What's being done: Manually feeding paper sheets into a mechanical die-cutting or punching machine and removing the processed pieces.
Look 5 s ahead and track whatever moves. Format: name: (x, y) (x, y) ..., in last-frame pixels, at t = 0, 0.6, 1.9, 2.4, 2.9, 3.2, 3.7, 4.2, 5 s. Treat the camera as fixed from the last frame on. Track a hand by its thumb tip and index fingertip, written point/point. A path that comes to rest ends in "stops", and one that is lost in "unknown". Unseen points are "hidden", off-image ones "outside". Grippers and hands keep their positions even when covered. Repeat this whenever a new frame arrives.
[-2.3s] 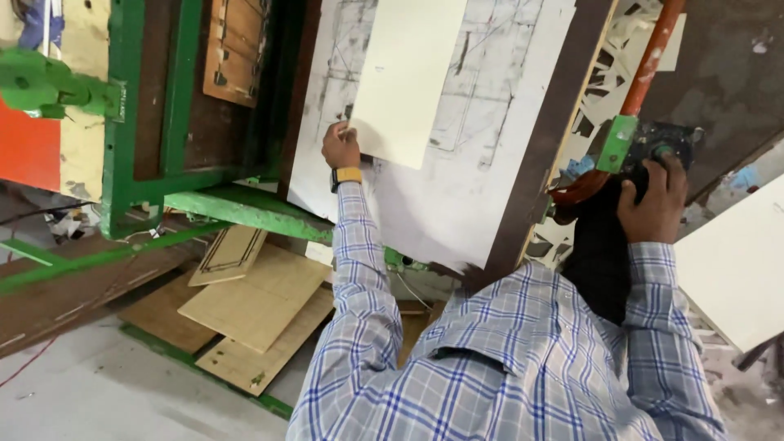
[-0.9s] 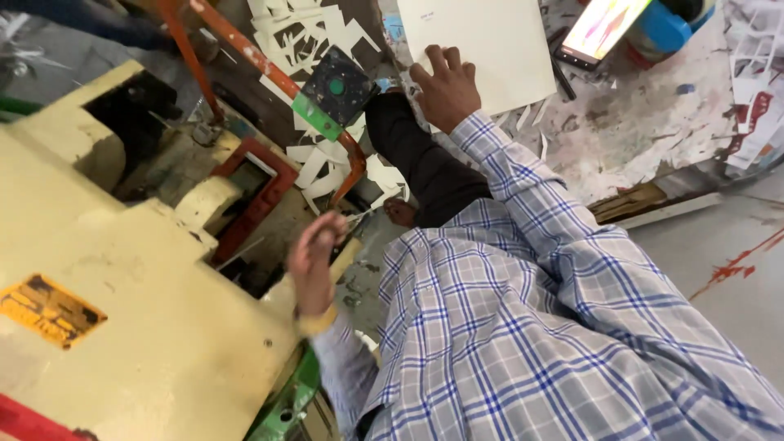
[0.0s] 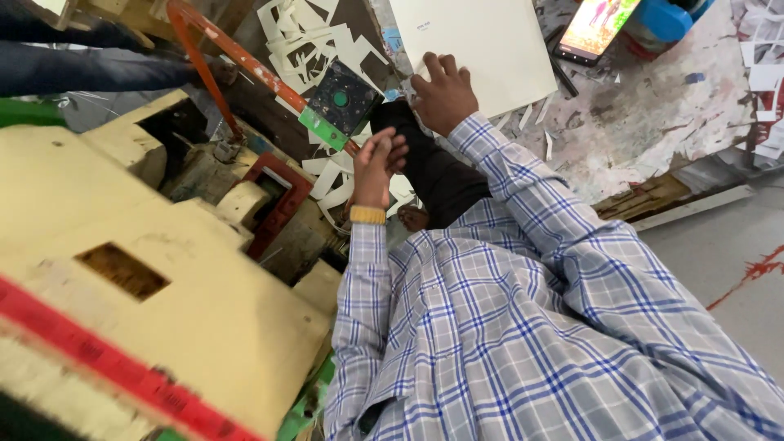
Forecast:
cream paper sheet: (475, 47) (410, 56) (203, 277) (121, 293) (130, 275) stops
cream paper sheet: hidden (483, 60) (483, 60) (483, 60) (483, 60) (483, 60) (483, 60) (483, 60) (418, 57)
left hand: (386, 139)/(393, 131) (382, 112)/(383, 107) (224, 334)/(219, 335) (233, 372)/(227, 370) (213, 394)/(213, 389) (252, 418)/(260, 409) (378, 249)/(380, 234) (379, 201)/(386, 189) (364, 110)/(368, 106)
right hand: (425, 102)/(417, 82) (420, 149)/(415, 142) (362, 185)/(364, 182) (335, 160)/(321, 138) (408, 131)/(412, 100) (437, 114)/(427, 93) (427, 116)/(428, 89) (432, 106)/(420, 88) (401, 175)/(396, 168)

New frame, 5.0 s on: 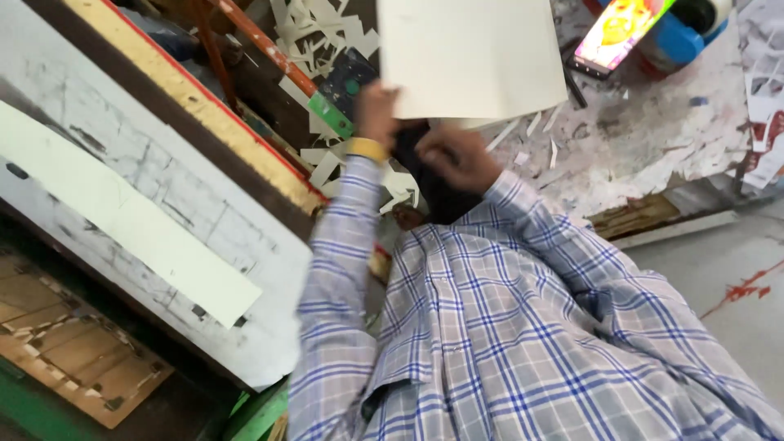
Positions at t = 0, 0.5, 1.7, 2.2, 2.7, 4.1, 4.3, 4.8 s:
cream paper sheet: (453, 51) (163, 181) (145, 201) hidden hidden (128, 197) (128, 197) hidden
cream paper sheet: hidden (510, 76) (510, 76) (510, 76) (510, 76) (392, 53) (232, 78) (165, 250)
left hand: (400, 87)/(403, 85) (60, 247)/(48, 227) (221, 327)/(215, 323) (322, 358)/(322, 333) (422, 207)/(427, 198) (340, 78)/(326, 60) (150, 119)/(142, 96) (167, 313)/(168, 309)
right hand: (429, 155)/(426, 148) (402, 205)/(399, 200) (407, 117)/(410, 84) (458, 116)/(454, 101) (461, 113)/(455, 101) (427, 195)/(425, 196) (406, 209)/(406, 208) (375, 218)/(371, 215)

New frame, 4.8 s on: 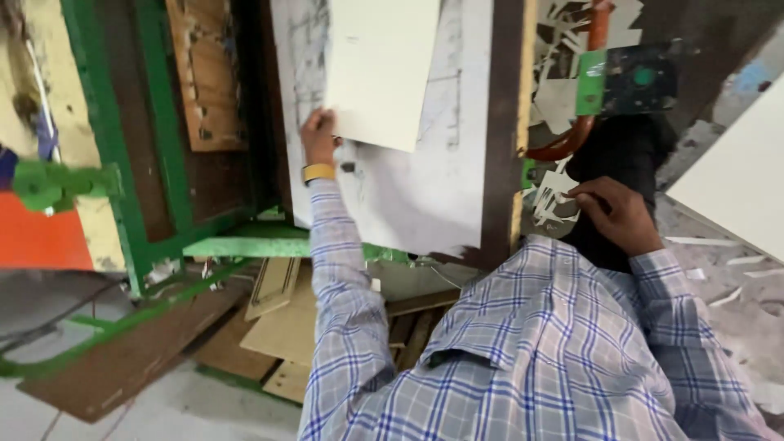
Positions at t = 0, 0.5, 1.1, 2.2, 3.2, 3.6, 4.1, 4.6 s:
cream paper sheet: (382, 61) (391, 51) (392, 7) hidden (415, 20) (415, 20) hidden hidden
cream paper sheet: (741, 172) (741, 172) (741, 172) (741, 172) (770, 176) (654, 55) (352, 22) (377, 62)
left hand: (332, 111)/(332, 108) (350, 152)/(349, 149) (338, 162)/(329, 151) (579, 204)/(589, 202) (737, 190)/(736, 201) (637, 30)/(650, 21) (303, 102)/(302, 94) (347, 149)/(337, 146)
right hand: (580, 199)/(577, 193) (614, 163)/(639, 141) (661, 139)/(687, 117) (721, 193)/(727, 179) (759, 182)/(774, 159) (630, 221)/(627, 213) (585, 209)/(581, 202) (595, 184)/(594, 174)

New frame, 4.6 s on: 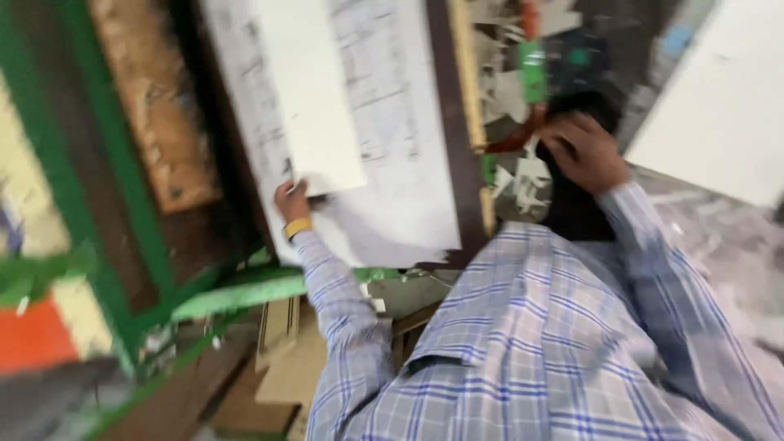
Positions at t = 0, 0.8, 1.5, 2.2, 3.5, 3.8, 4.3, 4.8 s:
cream paper sheet: (306, 86) (304, 32) hidden hidden hidden hidden hidden hidden
cream paper sheet: (723, 110) (723, 110) (723, 110) (723, 110) outside (309, 51) (294, 85) (302, 33)
left hand: (304, 180)/(293, 180) (278, 197)/(270, 188) (537, 185)/(544, 178) (579, 152)/(585, 151) (266, 101)/(265, 80) (285, 162)/(281, 157) (295, 177)/(290, 178) (299, 179)/(296, 174)
right hand: (548, 143)/(544, 132) (621, 96)/(672, 54) (651, 118)/(670, 92) (655, 118)/(668, 90) (691, 151)/(711, 132) (599, 143)/(598, 128) (540, 110)/(543, 91) (564, 101)/(576, 63)

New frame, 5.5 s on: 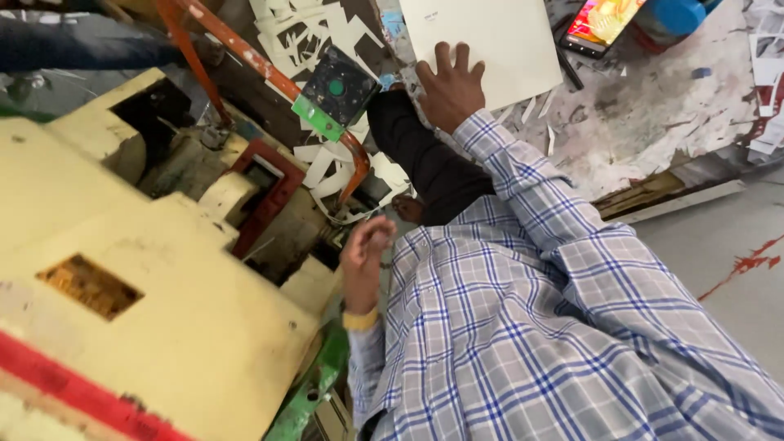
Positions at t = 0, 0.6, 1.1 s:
left hand: (378, 239)/(383, 223) (397, 188)/(403, 179) (413, 106)/(420, 102)

